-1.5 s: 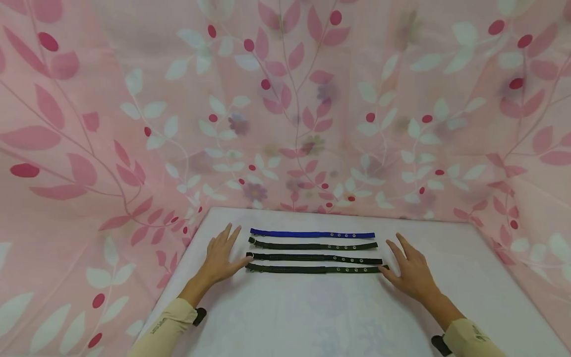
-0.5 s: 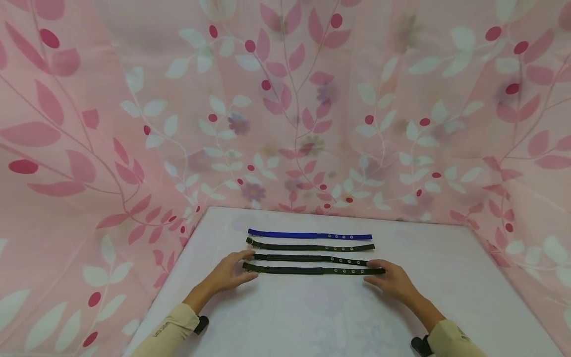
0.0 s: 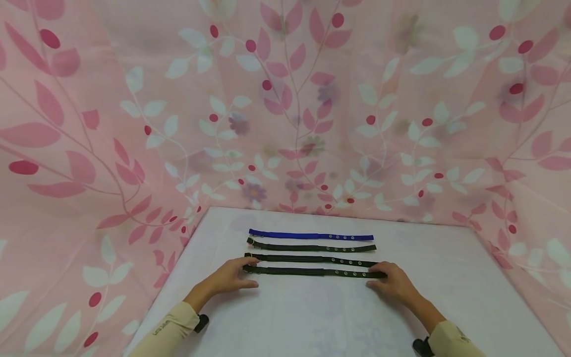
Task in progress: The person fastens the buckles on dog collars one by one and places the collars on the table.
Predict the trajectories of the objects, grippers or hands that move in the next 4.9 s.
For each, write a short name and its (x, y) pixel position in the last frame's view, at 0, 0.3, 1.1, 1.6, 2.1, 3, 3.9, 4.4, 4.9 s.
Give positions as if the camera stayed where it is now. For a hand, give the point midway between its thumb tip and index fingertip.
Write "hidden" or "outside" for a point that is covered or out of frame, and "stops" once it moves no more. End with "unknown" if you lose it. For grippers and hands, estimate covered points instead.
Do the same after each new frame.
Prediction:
dark green dog collar: (315, 273) (315, 274) (314, 280) (317, 276) (320, 279) (312, 321) (308, 300) (311, 296) (311, 288)
left hand: (257, 275) (253, 278) (248, 274) (249, 270) (250, 258) unknown
right hand: (367, 279) (368, 284) (372, 284) (375, 270) (380, 263) (333, 270) (350, 270) (351, 266) (347, 262)

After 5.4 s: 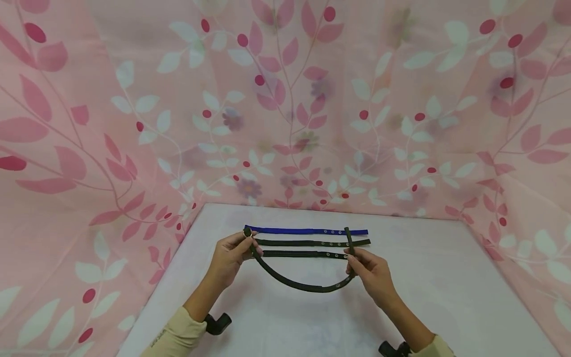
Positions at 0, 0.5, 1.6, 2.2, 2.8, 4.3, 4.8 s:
dark green dog collar: (305, 288) (308, 287) (291, 308) (292, 311) (297, 309) (308, 298) (307, 305)
left hand: (253, 240) (255, 244) (291, 244) (289, 246) (290, 249) (302, 247) (305, 249)
right hand: (344, 257) (347, 258) (292, 270) (296, 269) (303, 266) (307, 252) (300, 251)

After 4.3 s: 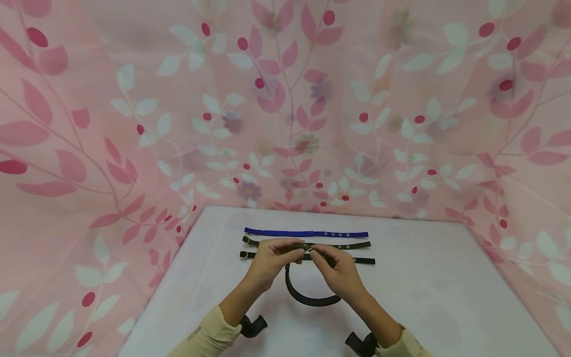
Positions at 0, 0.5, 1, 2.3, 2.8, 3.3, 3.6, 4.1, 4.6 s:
dark green dog collar: (309, 301) (307, 308) (309, 304) (310, 272) (314, 271) (310, 262) stops
left hand: (302, 250) (305, 251) (298, 244) (247, 212) (257, 218) (298, 251) (301, 258) stops
right hand: (308, 254) (300, 254) (299, 259) (308, 261) (313, 254) (313, 245) (313, 249) (314, 237) (324, 231)

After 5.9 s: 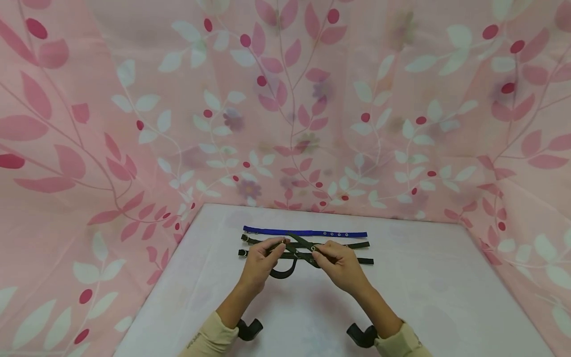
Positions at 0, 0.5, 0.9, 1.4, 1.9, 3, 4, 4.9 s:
dark green dog collar: (294, 256) (291, 256) (290, 258) (291, 261) (295, 266) (294, 267) (298, 269) (301, 271)
left hand: (285, 244) (283, 244) (283, 245) (289, 253) (294, 254) (289, 247) (256, 229) (259, 231)
right hand: (312, 253) (306, 265) (300, 263) (300, 260) (300, 255) (296, 261) (297, 266) (300, 269)

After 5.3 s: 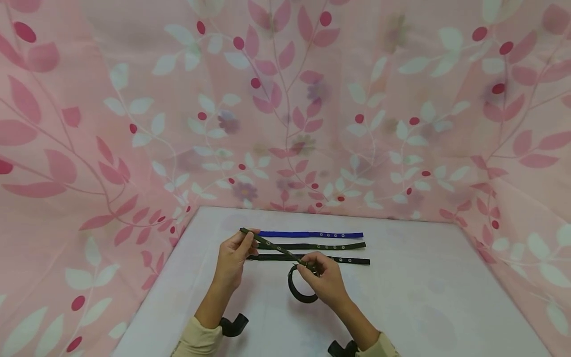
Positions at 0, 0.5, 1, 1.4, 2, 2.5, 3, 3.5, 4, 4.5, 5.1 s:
left hand: (255, 234) (259, 236) (277, 248) (298, 262) (301, 273) (304, 278) (302, 277) (302, 275) (292, 268) (280, 260) (278, 259)
right hand: (298, 268) (303, 264) (308, 257) (308, 256) (303, 251) (294, 250) (305, 250) (313, 247) (312, 250) (308, 257) (301, 267)

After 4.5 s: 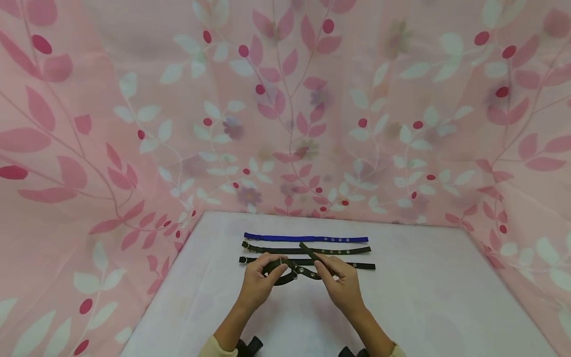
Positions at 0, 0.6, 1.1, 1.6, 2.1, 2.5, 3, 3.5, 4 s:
dark green dog collar: (294, 270) (292, 271) (291, 274) (292, 280) (296, 282) (296, 283) (298, 285) (295, 280) (296, 276)
left hand: (285, 264) (283, 263) (286, 270) (291, 274) (295, 268) (296, 268) (294, 268) (288, 260) (272, 250)
right hand: (313, 261) (306, 271) (302, 279) (300, 276) (302, 266) (297, 270) (298, 273) (298, 270) (301, 269)

